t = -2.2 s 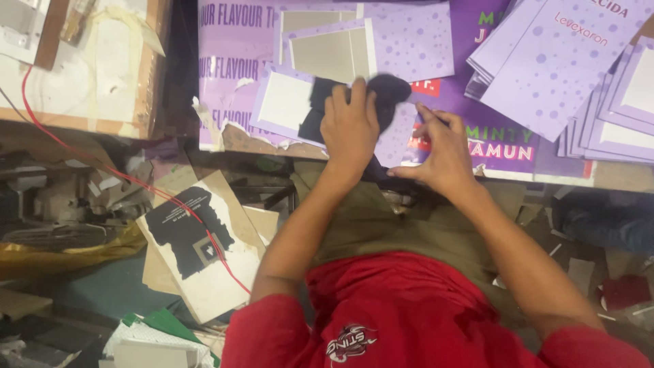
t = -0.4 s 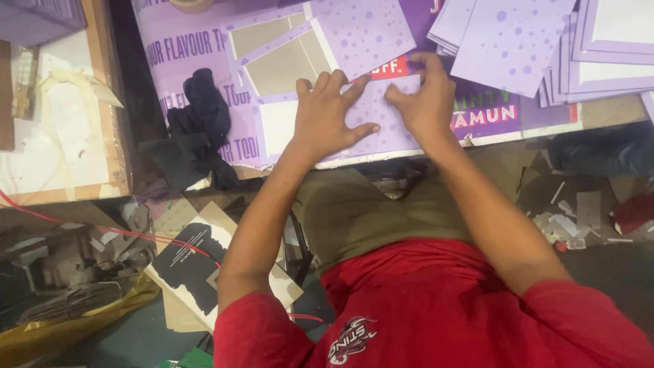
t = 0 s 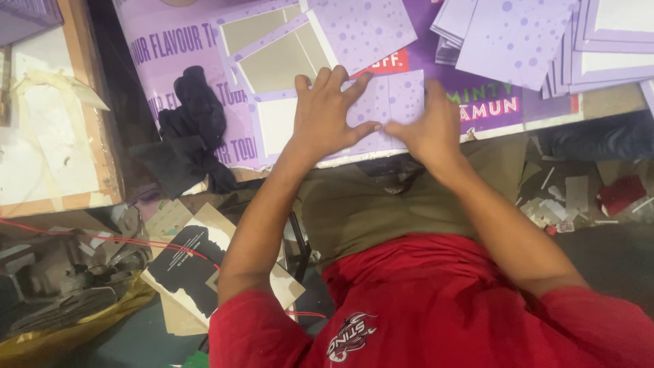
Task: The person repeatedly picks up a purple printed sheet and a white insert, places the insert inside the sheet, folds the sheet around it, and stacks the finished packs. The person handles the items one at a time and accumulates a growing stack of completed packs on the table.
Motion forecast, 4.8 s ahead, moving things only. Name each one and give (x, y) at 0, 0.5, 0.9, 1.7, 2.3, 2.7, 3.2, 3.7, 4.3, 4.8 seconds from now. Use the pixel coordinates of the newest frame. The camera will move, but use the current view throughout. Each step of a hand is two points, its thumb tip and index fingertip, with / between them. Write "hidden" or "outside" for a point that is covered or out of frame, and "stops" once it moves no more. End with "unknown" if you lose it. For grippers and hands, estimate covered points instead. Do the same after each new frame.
purple dotted sheet with white insert: (340, 119) (338, 143) (335, 137) (334, 130) (332, 128) (332, 126) (333, 129) (333, 128) (335, 126) (340, 122)
left hand: (378, 131)/(368, 75) (378, 163)/(368, 92) (363, 181)/(373, 104) (368, 167)/(365, 89) (368, 166)/(365, 89) (366, 166)/(363, 90) (370, 167)/(364, 91) (365, 166)/(374, 90) (348, 141)/(318, 78) (295, 121)/(284, 102)
right hand: (387, 126)/(421, 87) (393, 124)/(413, 86) (390, 118)/(412, 83) (393, 141)/(406, 80) (381, 100)/(405, 76) (393, 155)/(416, 124) (382, 95)/(410, 71) (387, 112)/(393, 84) (389, 113)/(391, 91) (378, 134)/(353, 120)

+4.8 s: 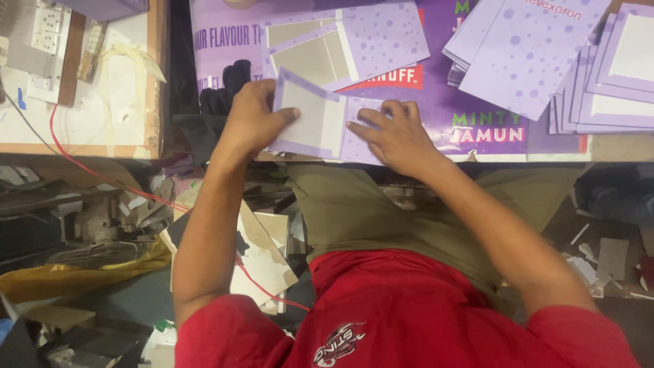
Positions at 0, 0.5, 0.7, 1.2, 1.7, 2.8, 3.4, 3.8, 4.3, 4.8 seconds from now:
black cloth: (215, 107) (215, 107) (215, 107) (215, 107) (215, 107) (215, 107) (215, 107) (215, 107) (215, 107) (218, 78)
purple dotted sheet with white insert: (337, 125) (329, 122) (334, 132) (345, 124) (346, 120) (349, 129) (350, 121) (348, 113) (350, 28) (327, 45)
purple dotted sheet with grey-white insert: (531, 43) (531, 43) (531, 43) (531, 43) (531, 43) (531, 43) (531, 43) (531, 43) (560, 6) (420, 113)
left hand: (295, 114)/(291, 98) (288, 100)/(274, 84) (265, 122)/(250, 119) (283, 141)/(264, 125) (352, 143)/(332, 97) (360, 161)/(346, 108) (357, 94)/(321, 67) (344, 157)/(348, 70) (360, 85)/outside (241, 63)/(189, 55)
right hand: (372, 143)/(350, 125) (364, 141)/(345, 120) (362, 144)/(362, 109) (386, 128)/(400, 106) (388, 121)/(397, 100) (400, 129)/(410, 111) (399, 132)/(408, 108) (412, 121)/(422, 98) (535, 85)/(564, 83) (479, 168)/(478, 149)

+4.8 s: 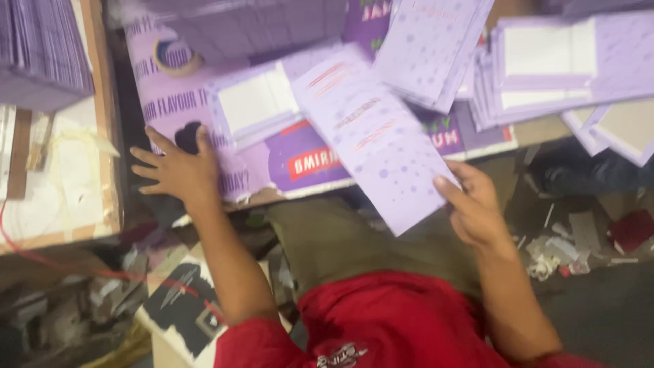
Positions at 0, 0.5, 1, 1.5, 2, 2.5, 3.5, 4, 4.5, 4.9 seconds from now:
black cloth: (188, 143) (394, 171) (199, 216) (338, 147) (199, 167) (190, 176) stops
purple dotted sheet with grey-white insert: (376, 138) (344, 163) (363, 165) (323, 155) (327, 157) (313, 196) (310, 196) (334, 173) (324, 176) (290, 94)
left hand: (208, 126)/(159, 128) (406, 184)/(390, 169) (183, 208)/(180, 204) (346, 145)/(332, 132) (202, 141)/(173, 140) (281, 159)/(281, 144) (324, 149)/(322, 140) (332, 166)/(303, 152) (335, 191)/(310, 146) (287, 148)/(279, 73)
right hand: (439, 176)/(434, 159) (424, 170)/(412, 168) (432, 201)/(416, 194) (383, 204)/(397, 187) (394, 199)/(403, 181) (357, 231)/(361, 191) (350, 168)/(350, 157) (374, 170)/(372, 139) (353, 187)/(348, 168) (446, 100)/(481, 87)

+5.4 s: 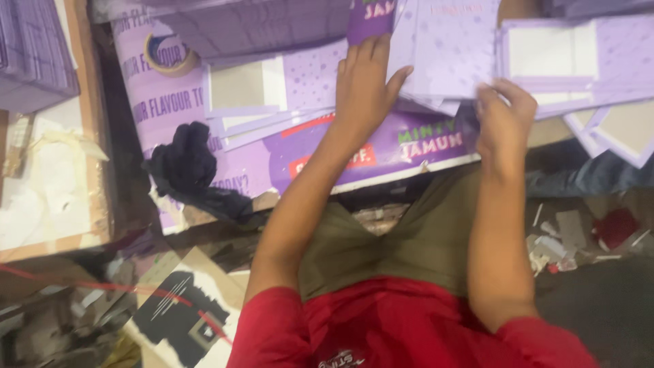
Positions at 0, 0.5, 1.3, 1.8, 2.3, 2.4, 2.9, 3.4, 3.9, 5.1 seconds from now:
black cloth: (189, 169) (187, 155) (190, 205) (312, 151) (180, 153) (180, 177) stops
purple dotted sheet with grey-white insert: (455, 41) (367, 185) (317, 183) (289, 171) (291, 167) (286, 167) (292, 188) (283, 175) (282, 169) (290, 154)
left hand: (403, 77)/(380, 43) (180, 157)/(145, 149) (205, 212)/(176, 201) (318, 163)/(307, 135) (220, 140)/(175, 136) (262, 137)/(218, 127) (303, 147)/(290, 124) (325, 137)/(309, 124) (320, 135)/(314, 130) (321, 157)/(300, 129)
right hand: (488, 88)/(499, 79) (444, 153)/(437, 145) (405, 142)/(391, 145) (394, 191)/(369, 189) (365, 203)/(358, 151) (354, 195)/(345, 127) (324, 257)/(351, 186) (356, 148)/(361, 135) (342, 143)/(360, 114) (364, 142)/(365, 116)

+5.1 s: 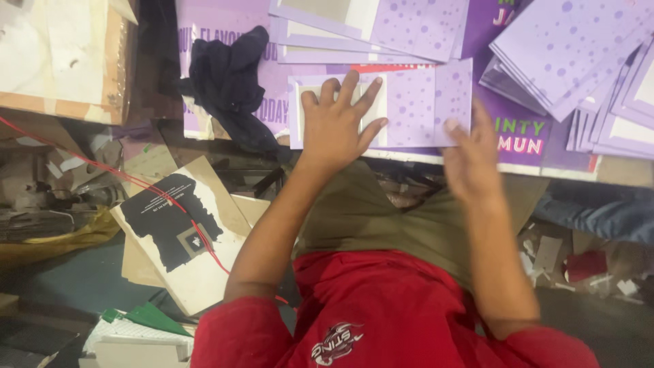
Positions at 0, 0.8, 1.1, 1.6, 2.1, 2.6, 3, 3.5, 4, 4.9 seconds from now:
black cloth: (227, 84) (227, 84) (227, 84) (227, 84) (227, 84) (262, 55) (244, 57) (263, 196) (286, 68) (275, 90)
purple dotted sheet with grey-white insert: (380, 106) (382, 107) (383, 108) (377, 112) (393, 33) (376, 1) stops
purple dotted sheet with grey-white insert: (567, 41) (567, 41) (567, 41) (567, 41) (567, 41) (563, 54) (599, 47) (393, 95) (354, 123) (341, 125)
left hand: (385, 119)/(376, 79) (381, 125)/(375, 80) (389, 153)/(377, 86) (386, 160)/(375, 82) (366, 93)/outside (273, 54)/(218, 12) (254, 73)/(201, 25) (292, 197)/(239, 213) (262, 95)/(252, 58) (293, 114)/(284, 74)
right hand: (443, 122)/(452, 92) (401, 138)/(413, 113) (427, 136)/(469, 112) (406, 125)/(461, 77) (541, 93)/(577, 82) (575, 109)/(596, 99) (577, 136)/(578, 120) (464, 169)/(454, 150) (418, 156)/(409, 157) (402, 178)/(420, 138)

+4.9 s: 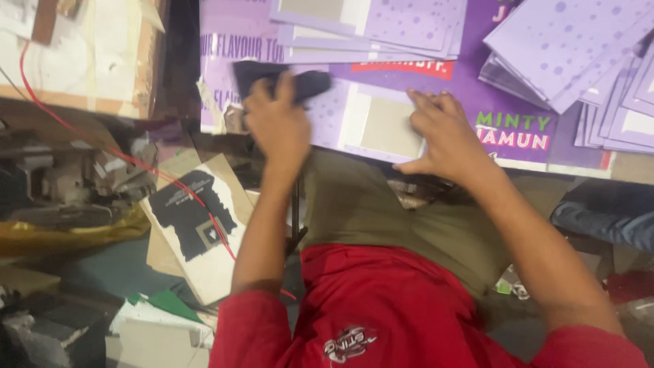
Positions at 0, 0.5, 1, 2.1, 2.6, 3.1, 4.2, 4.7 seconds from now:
black cloth: (278, 84) (229, 69) stops
purple dotted sheet with grey-white insert: (342, 118) (354, 132) (356, 154) (347, 112) (347, 112) (348, 113) (349, 109) (360, 115)
left hand: (297, 108)/(287, 70) (275, 92)/(216, 69) (381, 130)/(377, 110) (379, 86)/(381, 69) (381, 95)/(380, 83) (383, 95)/(374, 63) (380, 93)/(374, 64) (382, 110)/(365, 73)
right hand: (401, 168)/(418, 127) (387, 209)/(403, 136) (423, 160)/(466, 114) (396, 87)/(425, 58) (394, 90)/(423, 68) (394, 66)/(420, 55) (391, 118)/(430, 79) (414, 124)/(432, 105)

